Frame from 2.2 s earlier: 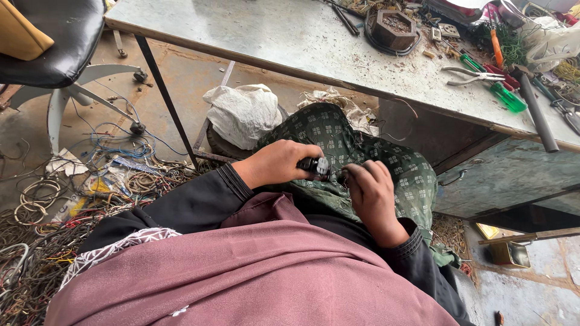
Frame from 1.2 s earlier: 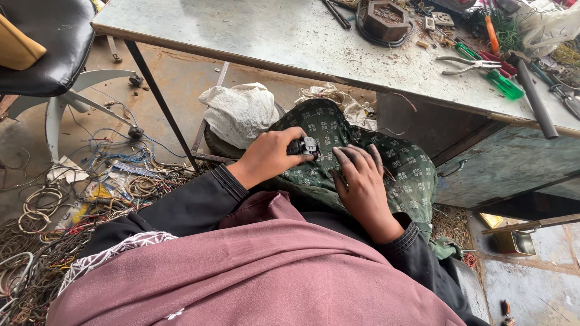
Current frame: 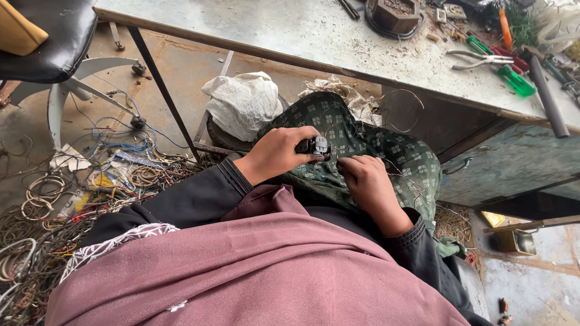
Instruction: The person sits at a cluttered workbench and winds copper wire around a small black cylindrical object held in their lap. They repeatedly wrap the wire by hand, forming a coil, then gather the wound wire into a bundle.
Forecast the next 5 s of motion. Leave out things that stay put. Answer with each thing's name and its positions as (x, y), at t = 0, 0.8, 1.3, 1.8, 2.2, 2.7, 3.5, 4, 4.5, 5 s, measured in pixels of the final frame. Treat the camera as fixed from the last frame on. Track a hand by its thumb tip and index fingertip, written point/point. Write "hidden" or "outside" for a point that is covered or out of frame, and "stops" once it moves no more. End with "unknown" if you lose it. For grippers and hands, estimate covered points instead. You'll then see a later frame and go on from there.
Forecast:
black stator with copper coils: (314, 148) (314, 170) (313, 163) (311, 151) (320, 157) (316, 155) (318, 173) (306, 152) (313, 159) (310, 148)
left hand: (320, 157)/(318, 135) (309, 179)/(320, 160) (319, 174)/(317, 150) (315, 159)/(311, 142) (321, 170)/(323, 151) (321, 165)/(317, 143) (316, 182)/(324, 166) (301, 160)/(307, 142) (316, 171)/(319, 147) (317, 158)/(311, 140)
right hand: (342, 169)/(340, 161) (356, 155)/(355, 147) (341, 165)/(333, 148) (340, 169)/(338, 160) (350, 161)/(344, 154) (335, 173)/(333, 145) (345, 160)/(347, 155) (343, 168)/(341, 164) (357, 158)/(356, 140) (337, 170)/(337, 162)

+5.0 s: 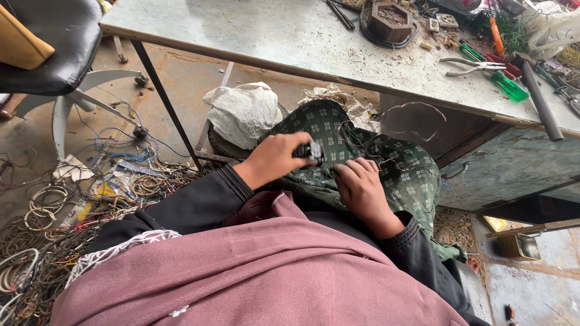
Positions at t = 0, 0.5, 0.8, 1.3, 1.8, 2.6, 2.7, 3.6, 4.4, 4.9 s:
black stator with copper coils: (310, 152) (308, 142) (307, 160) (308, 157) (312, 170) (315, 157) (310, 146) (310, 151) (305, 152) (301, 134)
left hand: (317, 162)/(311, 144) (315, 154)/(309, 136) (302, 164)/(311, 150) (316, 170)/(310, 149) (315, 184)/(318, 160) (320, 170)/(324, 151) (317, 157)/(312, 135) (319, 163)/(311, 145) (314, 150)/(309, 143) (306, 126)/(304, 117)
right hand: (337, 174)/(336, 166) (343, 164)/(344, 160) (353, 164)/(353, 159) (341, 172)/(330, 158) (341, 174)/(331, 160) (351, 160)/(351, 156) (350, 163)/(348, 158) (336, 174)/(335, 165) (342, 170)/(340, 162) (341, 168)/(340, 159)

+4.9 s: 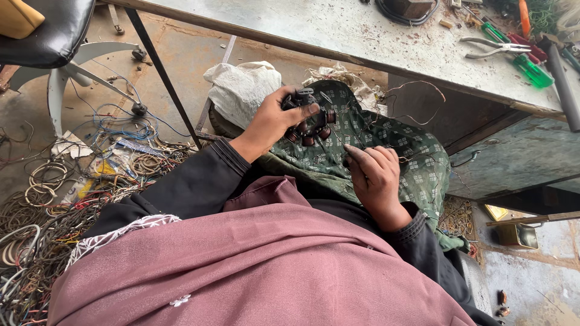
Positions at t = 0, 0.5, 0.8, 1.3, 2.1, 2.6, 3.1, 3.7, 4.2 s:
black stator with copper coils: (308, 118) (312, 142) (301, 119) (305, 138) (317, 138) stops
bundle of copper wire: hidden (366, 161) (363, 161) (365, 159) (367, 166) (372, 176) (448, 158) (494, 153) (513, 134)
left hand: (314, 109)/(312, 99) (316, 142)/(323, 126) (310, 121)/(308, 107) (314, 125)/(309, 122) (322, 127)/(316, 126) (306, 141)/(315, 116) (263, 251)/(318, 234) (236, 202)/(259, 173) (298, 51)/(311, 20)
right hand: (350, 156)/(350, 146) (381, 142)/(378, 134) (377, 144)/(376, 140) (429, 160)/(432, 148) (371, 167)/(363, 159) (379, 189)/(366, 160) (462, 177)/(455, 139) (508, 172)/(498, 130) (526, 169)/(528, 112)

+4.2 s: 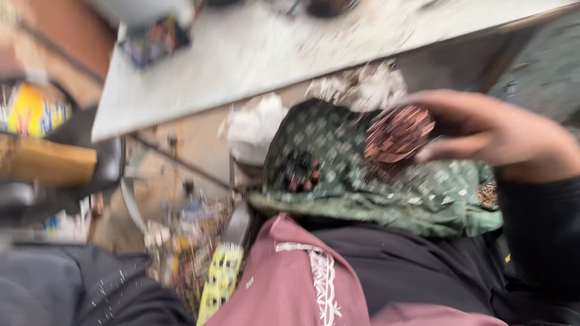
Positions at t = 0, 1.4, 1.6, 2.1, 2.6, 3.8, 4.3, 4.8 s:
bundle of copper wire: (399, 134) (286, 193) (277, 192) (242, 172) (275, 183) (283, 208) (282, 211) (257, 191)
left hand: (173, 174)/(177, 142) (283, 243)/(267, 170) (286, 222)/(266, 173) (254, 187)/(225, 167) (253, 188)/(266, 172) (286, 225)/(287, 190) (260, 216)/(273, 192) (264, 206)/(253, 181)
right hand: (428, 160)/(400, 109) (304, 200)/(299, 151) (297, 204)/(296, 151) (306, 209)/(292, 193) (300, 201)/(296, 198) (308, 199)/(296, 192) (315, 187)/(298, 169) (322, 187)/(310, 174)

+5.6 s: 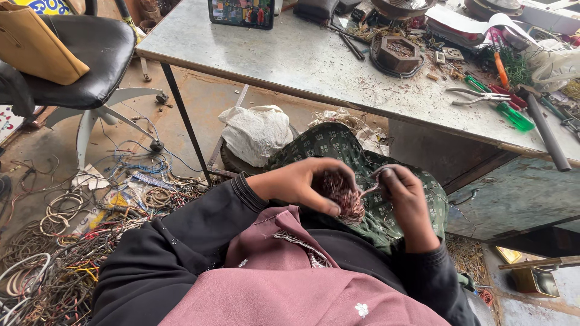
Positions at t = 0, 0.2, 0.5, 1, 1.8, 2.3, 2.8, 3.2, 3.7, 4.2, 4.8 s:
bundle of copper wire: (340, 193) (343, 166) (328, 143) (333, 171) (328, 181) (331, 178) (325, 174) (326, 158) (327, 168) (334, 169) (329, 161)
left hand: (335, 211)/(353, 185) (334, 173)/(342, 145) (337, 160)/(327, 133) (330, 188)/(336, 163) (329, 173)/(346, 155) (328, 165)/(343, 161) (329, 163)/(337, 159) (320, 147)/(327, 140) (329, 161)/(334, 151) (336, 167)/(341, 157) (341, 166)/(334, 144)
right hand: (386, 169)/(375, 173) (367, 179)/(357, 179) (336, 200)/(329, 184) (346, 192)/(344, 182) (357, 193)/(357, 167) (355, 191)/(354, 172) (361, 183)/(358, 176) (388, 175)/(384, 162) (373, 191)/(372, 185) (363, 189)/(373, 167) (340, 205)/(336, 192)

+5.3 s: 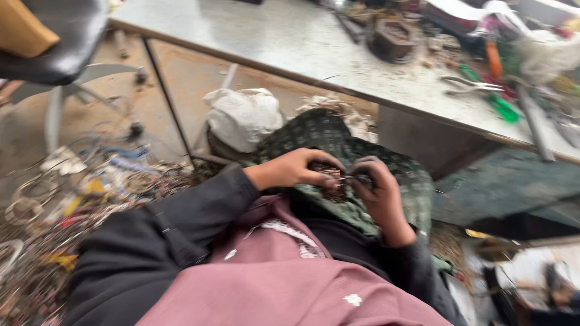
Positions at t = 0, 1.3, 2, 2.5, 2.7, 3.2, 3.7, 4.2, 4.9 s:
bundle of copper wire: (329, 179) (309, 164) (314, 158) (308, 169) (308, 169) (306, 168) stops
dark metal plate with shaft and knob: hidden outside (462, 159) (437, 160) (441, 153) (437, 161) (429, 154) (432, 155) (445, 147)
left hand: (331, 183)/(343, 170) (306, 154)/(309, 147) (311, 148)/(313, 142) (306, 163)/(309, 158) (306, 163)/(310, 158) (304, 160)/(309, 156) (298, 157)/(302, 154) (295, 160)/(299, 155) (301, 159)/(305, 156)
right hand: (346, 179)/(352, 170) outside (496, 156)/(486, 159) (464, 155)/(455, 154) (465, 154)/(456, 157) (452, 160)/(436, 163) (437, 141)/(430, 141) (441, 145)/(433, 143) (433, 136)/(431, 138)

